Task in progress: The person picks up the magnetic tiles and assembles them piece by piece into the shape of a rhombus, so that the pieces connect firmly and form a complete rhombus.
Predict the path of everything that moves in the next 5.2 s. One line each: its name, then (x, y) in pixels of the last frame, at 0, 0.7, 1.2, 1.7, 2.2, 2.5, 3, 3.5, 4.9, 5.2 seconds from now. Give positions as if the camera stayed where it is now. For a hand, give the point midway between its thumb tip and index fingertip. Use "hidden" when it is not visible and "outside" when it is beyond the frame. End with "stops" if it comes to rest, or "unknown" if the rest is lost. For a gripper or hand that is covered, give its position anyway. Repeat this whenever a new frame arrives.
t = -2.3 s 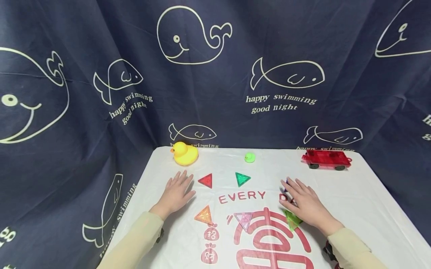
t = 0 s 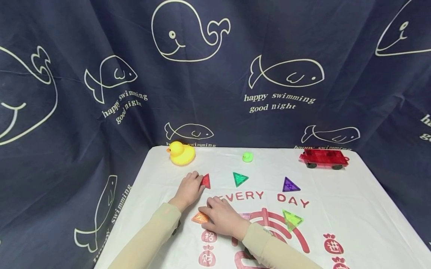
red triangle tile: (205, 181) (204, 181) (203, 182) (200, 185) (200, 189) stops
orange triangle tile: (200, 218) (201, 217) (202, 214) (204, 207) (206, 203) (206, 202) stops
left hand: (208, 183) (206, 183) (203, 184) (200, 192) (201, 197) (202, 198) stops
right hand: (204, 219) (205, 219) (207, 214) (209, 209) (210, 203) (210, 202) stops

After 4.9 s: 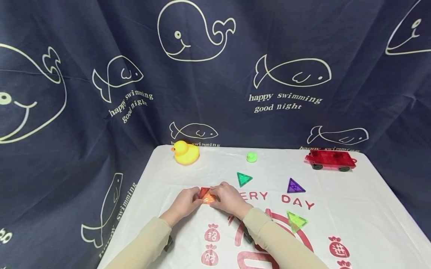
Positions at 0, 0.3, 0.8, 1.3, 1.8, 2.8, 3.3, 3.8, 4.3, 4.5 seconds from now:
right hand: (213, 199) (213, 199) (215, 199) (223, 191) (241, 180) (247, 180) (251, 180) (256, 183) (256, 188) (254, 191)

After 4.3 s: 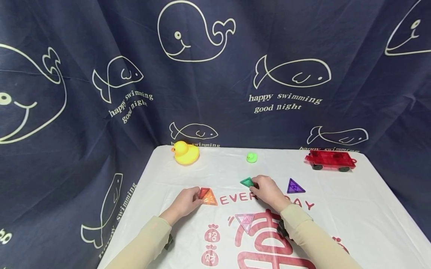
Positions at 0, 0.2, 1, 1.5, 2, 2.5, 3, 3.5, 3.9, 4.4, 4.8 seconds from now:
dark green triangle tile: (247, 182) (246, 183) (226, 190) (219, 192) (216, 193) (215, 193) (214, 194) stops
right hand: (255, 189) (254, 191) (235, 198) (228, 201) (222, 201) (221, 202) (219, 200) stops

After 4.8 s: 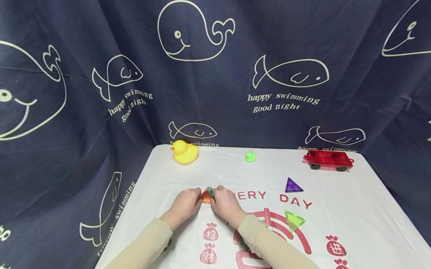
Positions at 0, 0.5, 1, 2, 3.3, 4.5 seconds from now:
pink triangle tile: hidden hidden hidden (244, 219) (245, 219) (242, 209)
purple triangle tile: (292, 186) (292, 186) (292, 186) (291, 187) (292, 186) (280, 192)
left hand: (204, 201) (203, 202) (205, 208) (243, 216) (247, 220) (242, 214)
right hand: (216, 198) (218, 200) (232, 194) (291, 186) (294, 187) (282, 193)

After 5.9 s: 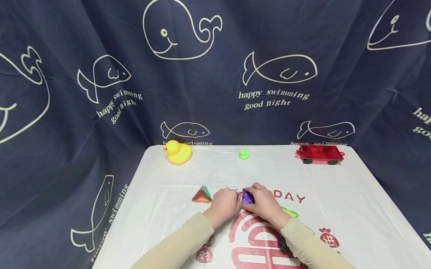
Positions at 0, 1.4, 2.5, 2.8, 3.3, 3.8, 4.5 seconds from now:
right hand: (247, 199) (245, 199) (279, 213) (285, 218) (289, 218) (289, 217) (287, 211)

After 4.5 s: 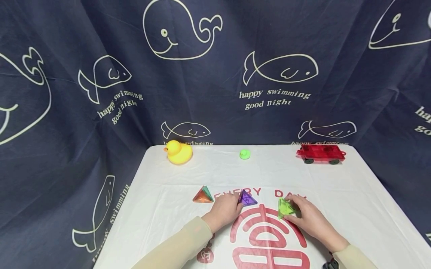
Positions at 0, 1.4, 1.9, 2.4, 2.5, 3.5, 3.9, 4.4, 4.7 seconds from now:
lime green triangle tile: (286, 208) (271, 195) (259, 193) (254, 192) (253, 192) (250, 193) (250, 193) (252, 194) (253, 196)
right hand: (288, 211) (279, 198) (266, 199) (261, 200) (259, 199) (255, 199) (255, 199) (255, 197) (259, 196)

